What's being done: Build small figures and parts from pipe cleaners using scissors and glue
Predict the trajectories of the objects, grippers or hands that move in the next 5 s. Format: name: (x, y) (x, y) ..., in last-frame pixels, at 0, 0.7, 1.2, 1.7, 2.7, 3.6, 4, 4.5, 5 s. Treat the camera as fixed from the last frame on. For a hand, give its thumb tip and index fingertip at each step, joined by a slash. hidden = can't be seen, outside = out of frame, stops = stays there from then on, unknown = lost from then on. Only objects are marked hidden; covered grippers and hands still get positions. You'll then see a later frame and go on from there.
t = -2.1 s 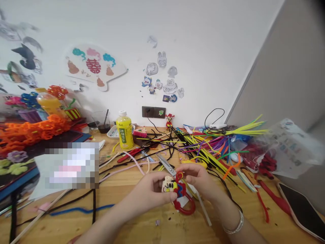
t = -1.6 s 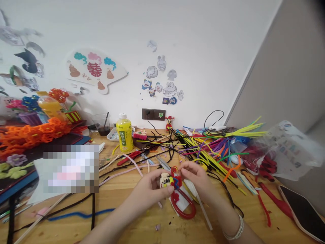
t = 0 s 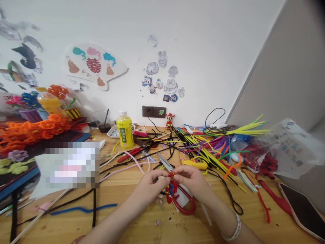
small multicolored pipe cleaner figure: (170, 187) (171, 188) (171, 190) (171, 191) (170, 189) (170, 188) (170, 189) (167, 171) (173, 169)
left hand: (174, 178)/(172, 184) (175, 178)/(171, 186) (176, 180)/(172, 189) (174, 181)/(171, 189) (173, 180)/(173, 188) (173, 177)/(171, 184) (175, 178)/(171, 186) (170, 189)/(171, 165) (167, 193)/(169, 168)
right hand: (172, 177)/(172, 177) (173, 177)/(170, 172) (174, 178)/(172, 175) (174, 179)/(172, 177) (175, 178)/(174, 178) (175, 177)/(172, 176) (174, 177)/(173, 179) (184, 162)/(178, 167) (178, 162)/(174, 164)

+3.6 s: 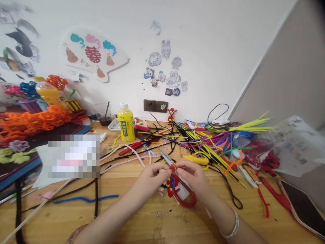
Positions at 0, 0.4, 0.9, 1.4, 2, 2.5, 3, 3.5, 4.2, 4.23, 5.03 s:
small multicolored pipe cleaner figure: (171, 182) (172, 183) (169, 165) (175, 164) (170, 164) (165, 163) (142, 150) (153, 158) (151, 157) (152, 158) (155, 160)
long yellow pipe cleaner: hidden hidden hidden hidden hidden hidden (159, 167) (195, 170) (171, 169) (171, 169) (173, 167)
left hand: (175, 171)/(173, 178) (177, 172)/(172, 179) (172, 182)/(173, 159) (168, 186)/(170, 162) (177, 173)/(172, 175) (173, 169)/(167, 171) (156, 152)/(151, 161) (165, 167)/(165, 163) (164, 161)/(163, 166) (165, 162)/(163, 166) (167, 167)/(164, 171)
right hand: (177, 171)/(174, 170) (176, 171)/(174, 173) (186, 157)/(180, 162) (179, 157)/(175, 158) (179, 158)/(170, 161) (177, 159)/(172, 160) (159, 189)/(150, 185) (168, 178)/(162, 179) (174, 168)/(173, 174) (174, 168)/(173, 174) (178, 163)/(177, 166)

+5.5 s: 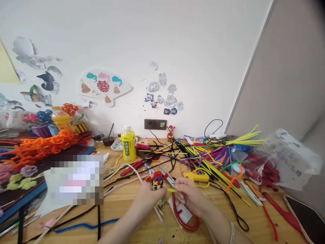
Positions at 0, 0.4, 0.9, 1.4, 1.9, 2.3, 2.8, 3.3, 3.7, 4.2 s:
small multicolored pipe cleaner figure: (157, 180) (157, 181) (161, 186) (161, 188) (164, 191) (164, 192) (163, 190) (164, 193) (161, 189) (159, 185)
long yellow pipe cleaner: (173, 190) (171, 194) (172, 190) (174, 184) (175, 184) (175, 184) (174, 183) (201, 194) (173, 182) (177, 181)
left hand: (166, 188)/(165, 190) (165, 192)/(164, 193) (166, 189)/(168, 187) (166, 189)/(167, 189) (169, 194)/(170, 192) (171, 194)/(172, 193) (170, 193)/(171, 193) (172, 193)/(172, 194) (170, 191)/(170, 191) (168, 187)/(168, 185)
right hand: (175, 187)/(179, 190) (173, 193)/(176, 196) (174, 188)/(178, 193) (175, 182)/(177, 189) (175, 183)/(179, 190) (175, 183)/(175, 189) (174, 183)/(175, 188) (173, 184)/(175, 189) (176, 180)/(176, 188) (181, 175)/(180, 180)

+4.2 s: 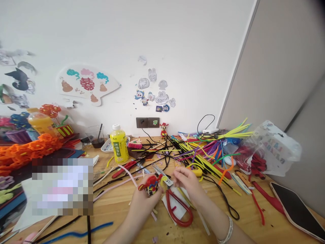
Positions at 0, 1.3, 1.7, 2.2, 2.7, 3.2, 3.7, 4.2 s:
small multicolored pipe cleaner figure: (151, 185) (152, 184) (145, 179) (144, 181) (154, 188) (147, 182) (149, 186) (149, 186)
long yellow pipe cleaner: (170, 179) (166, 180) (189, 185) (158, 172) (166, 177) (166, 171) stops
translucent yellow lighter: hidden hidden (155, 199) (172, 169) (176, 174) (173, 180) stops
left hand: (161, 186)/(161, 184) (159, 186)/(161, 183) (153, 178)/(152, 180) (153, 178)/(151, 178) (158, 190)/(161, 184) (155, 180)/(155, 181) (155, 184)/(155, 182) (155, 184)/(156, 181)
right hand: (174, 172)/(173, 177) (165, 185)/(164, 183) (159, 200)/(156, 198) (172, 173)/(169, 169) (167, 178)/(167, 177) (176, 172)/(171, 181) (174, 177)/(176, 187) (174, 178)/(177, 187)

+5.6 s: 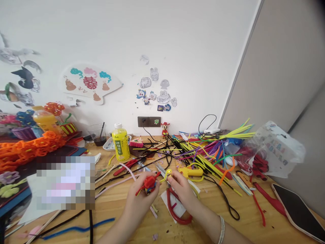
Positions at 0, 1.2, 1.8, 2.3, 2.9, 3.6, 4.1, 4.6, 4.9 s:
small multicolored pipe cleaner figure: (149, 184) (149, 184) (150, 184) (145, 180) (141, 173) (148, 177) (153, 181) (154, 182) (154, 183)
long yellow pipe cleaner: (167, 174) (165, 175) (166, 175) (189, 184) (161, 169) (183, 177) (172, 177) stops
translucent yellow lighter: (170, 179) (169, 180) (169, 180) (165, 186) (153, 201) stops
left hand: (157, 182)/(157, 180) (157, 182)/(158, 180) (157, 182)/(158, 181) (156, 177)/(154, 178) (156, 173)/(152, 181) (162, 181)/(159, 182) (163, 187)/(161, 185) (166, 189)/(162, 187) (166, 191)/(163, 190)
right hand: (168, 177)/(169, 183) (168, 179)/(167, 181) (169, 179)/(169, 182) (163, 189)/(163, 182) (171, 177)/(167, 174) (181, 168)/(179, 173) (173, 179)/(178, 191) (170, 181)/(175, 193) (170, 181)/(174, 194)

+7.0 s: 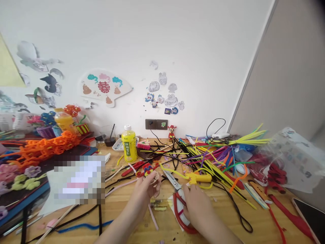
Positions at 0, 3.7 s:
left hand: (158, 170)/(160, 179) (152, 171)/(154, 170)

